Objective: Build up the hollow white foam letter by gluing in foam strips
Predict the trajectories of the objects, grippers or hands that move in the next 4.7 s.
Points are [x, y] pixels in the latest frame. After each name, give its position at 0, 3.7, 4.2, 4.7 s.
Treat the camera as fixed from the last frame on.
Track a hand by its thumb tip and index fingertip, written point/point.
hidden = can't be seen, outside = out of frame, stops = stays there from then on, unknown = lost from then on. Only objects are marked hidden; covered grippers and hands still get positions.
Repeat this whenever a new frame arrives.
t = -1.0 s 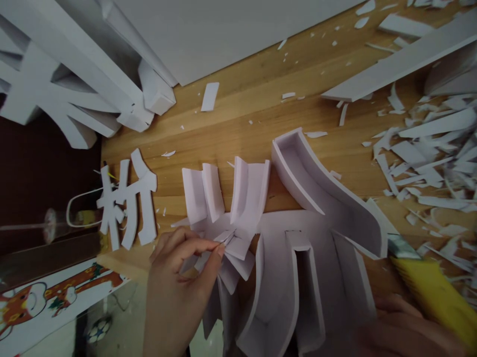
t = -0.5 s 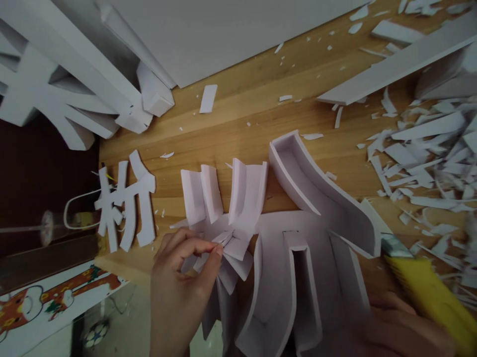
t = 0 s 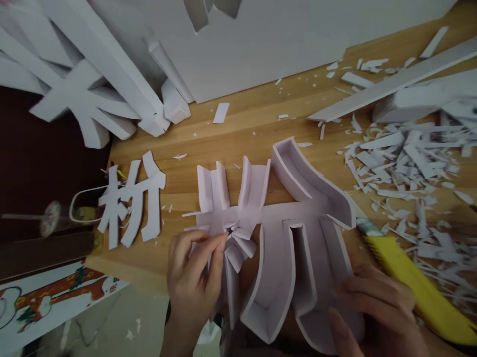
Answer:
left hand: [216, 243]/[226, 239] [223, 250]/[237, 244] [222, 245]/[235, 238] [222, 244]/[236, 237]

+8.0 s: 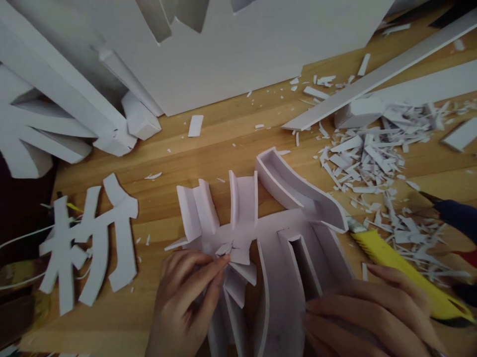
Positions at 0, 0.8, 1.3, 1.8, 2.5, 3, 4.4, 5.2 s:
left hand: [213, 271]/[228, 260] [223, 267]/[216, 242] [221, 260]/[226, 251] [220, 260]/[223, 247] [218, 262]/[226, 255] [219, 261]/[224, 252] unknown
right hand: [323, 328]/[302, 325] [251, 269]/[242, 265] [245, 264]/[238, 262] [240, 266]/[238, 265] [240, 274]/[241, 264] [236, 275]/[241, 260] [235, 283]/[229, 290] [206, 298]/[207, 312]

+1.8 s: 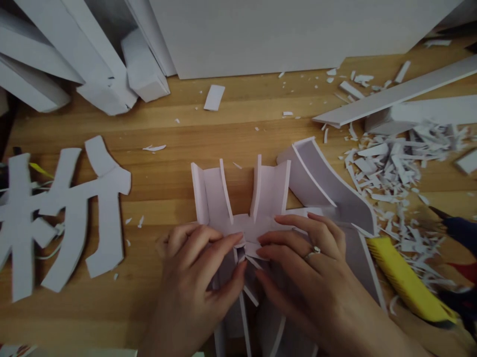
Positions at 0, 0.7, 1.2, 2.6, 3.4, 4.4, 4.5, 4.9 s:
right hand: [264, 262]/[259, 260] [257, 269]/[259, 259] [253, 271]/[258, 254] [261, 281]/[252, 288] [245, 302]/[250, 320] unknown

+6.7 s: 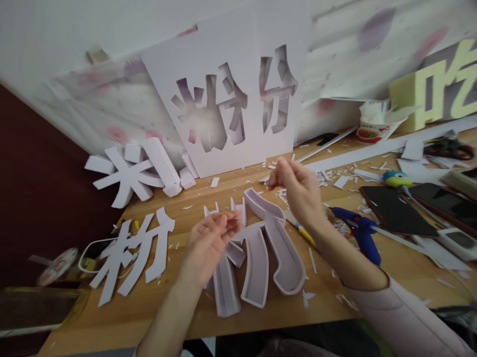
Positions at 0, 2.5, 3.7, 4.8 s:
left hand: [228, 216]/[229, 216] [227, 233]/[230, 236] stops
right hand: [271, 163]/[270, 184] [287, 268]/[282, 269] [288, 269]/[281, 268] [290, 271]/[282, 269]

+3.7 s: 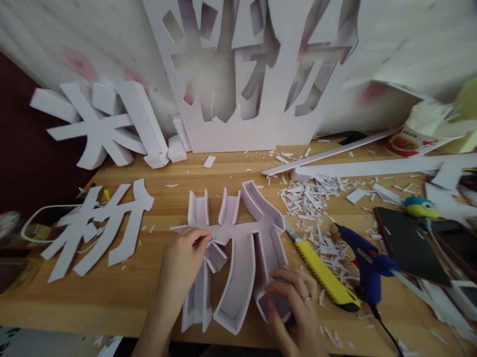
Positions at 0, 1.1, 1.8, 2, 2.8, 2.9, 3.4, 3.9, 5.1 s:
left hand: [207, 235]/[212, 239] [207, 234]/[212, 238] [207, 234]/[212, 237] [207, 235]/[212, 238] [206, 234]/[212, 236] [204, 232]/[207, 228] [209, 223]/[200, 227] [210, 213]/[200, 214] [191, 241]/[216, 220]
right hand: [275, 296]/[267, 294] [275, 297]/[267, 293] [274, 295]/[267, 295] [274, 294]/[267, 294] [272, 294]/[267, 293] [274, 294]/[267, 294] [282, 299]/[278, 301] [204, 232]/[203, 218] [214, 210]/[226, 212]

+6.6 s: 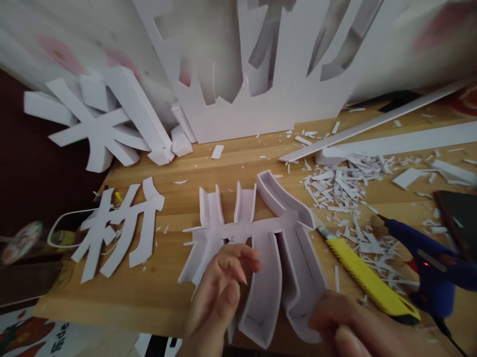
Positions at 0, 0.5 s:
left hand: [230, 279]/[241, 285] [252, 334]/outside

